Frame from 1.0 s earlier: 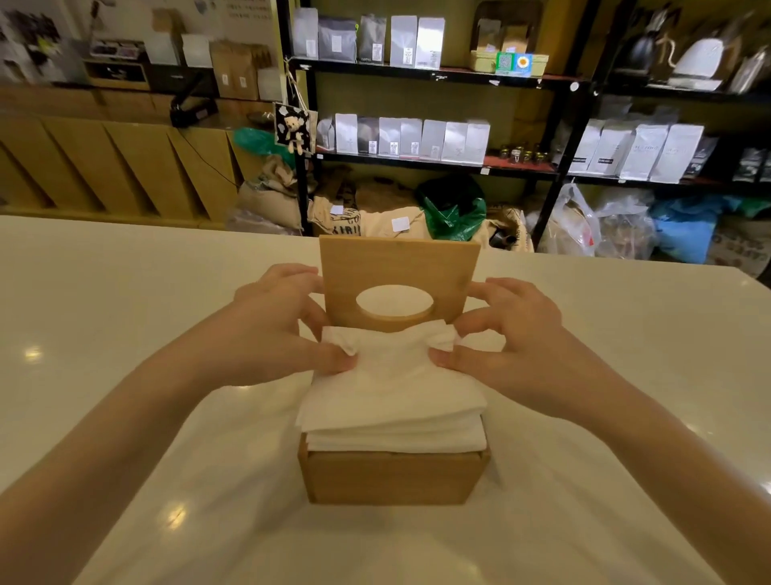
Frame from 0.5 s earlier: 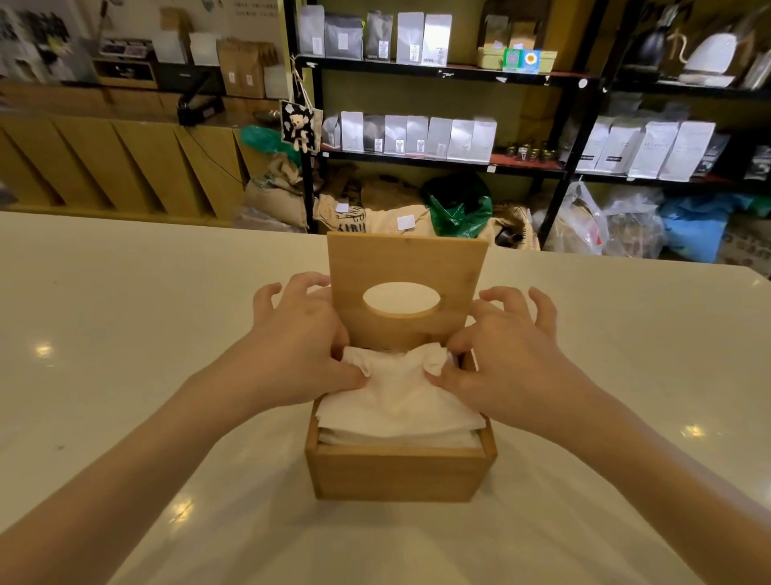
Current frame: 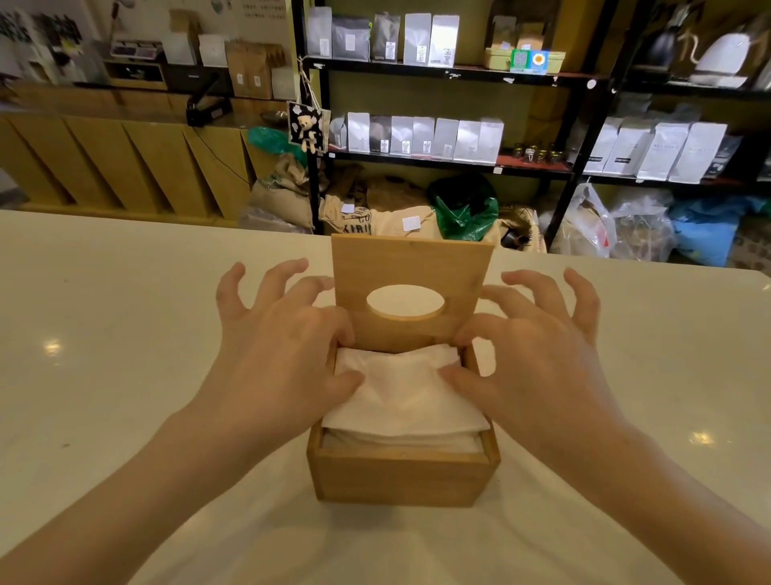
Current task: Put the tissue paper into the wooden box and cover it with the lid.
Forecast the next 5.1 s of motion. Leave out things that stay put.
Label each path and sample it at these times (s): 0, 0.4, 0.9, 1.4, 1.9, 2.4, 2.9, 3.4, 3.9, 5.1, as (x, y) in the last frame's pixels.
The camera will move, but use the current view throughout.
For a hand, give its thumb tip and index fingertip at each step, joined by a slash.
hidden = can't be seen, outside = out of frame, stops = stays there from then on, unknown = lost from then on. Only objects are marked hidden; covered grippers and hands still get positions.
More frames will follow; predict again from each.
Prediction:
white tissue paper stack: (404, 396) (407, 401) (406, 405) (400, 401) (396, 402) (398, 405) (399, 405) (403, 407) (399, 406) (398, 411)
left hand: (372, 360)/(357, 341) (382, 397)/(384, 359) (382, 400)/(387, 373) (384, 416)/(376, 348) (366, 429)/(360, 346) (358, 423)/(357, 363) (337, 401)/(340, 378) (378, 419)/(380, 364) (347, 417)/(343, 405) (383, 300)/(368, 276)
right hand: (443, 374)/(459, 369) (422, 378)/(407, 351) (427, 401)/(409, 347) (418, 418)/(415, 335) (420, 436)/(421, 360) (429, 433)/(429, 372) (452, 428)/(458, 386) (419, 402)/(424, 383) (447, 393)/(443, 396) (471, 299)/(461, 277)

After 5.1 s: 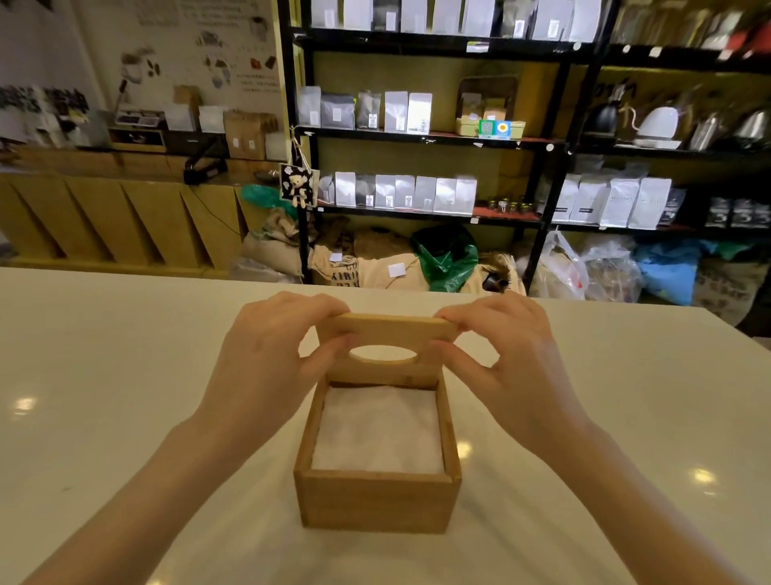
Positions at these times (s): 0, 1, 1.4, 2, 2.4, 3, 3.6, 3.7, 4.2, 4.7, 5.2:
white tissue paper stack: (378, 429) (378, 429) (378, 429) (362, 418) (361, 419) (363, 421) (364, 407) (364, 412) (375, 398) (382, 390) (377, 389)
wooden lid with oval hole: (384, 344) (379, 419) stops
left hand: (362, 340)/(351, 320) (358, 440)/(355, 397) (367, 446)/(358, 356) (364, 434)/(356, 353) (365, 436)/(357, 355) (362, 433)/(356, 355) (369, 443)/(377, 364) (377, 446)/(382, 363) (391, 423)/(394, 399) (374, 409)/(379, 355) (360, 403)/(376, 351)
right hand: (433, 337)/(426, 319) (426, 434)/(411, 425) (367, 410)/(353, 409) (360, 413)/(359, 422) (365, 420)/(353, 424) (358, 405)/(357, 416) (367, 412)/(359, 393) (365, 410)/(356, 406) (393, 371)/(368, 369) (384, 427)/(380, 343) (403, 392)/(392, 345)

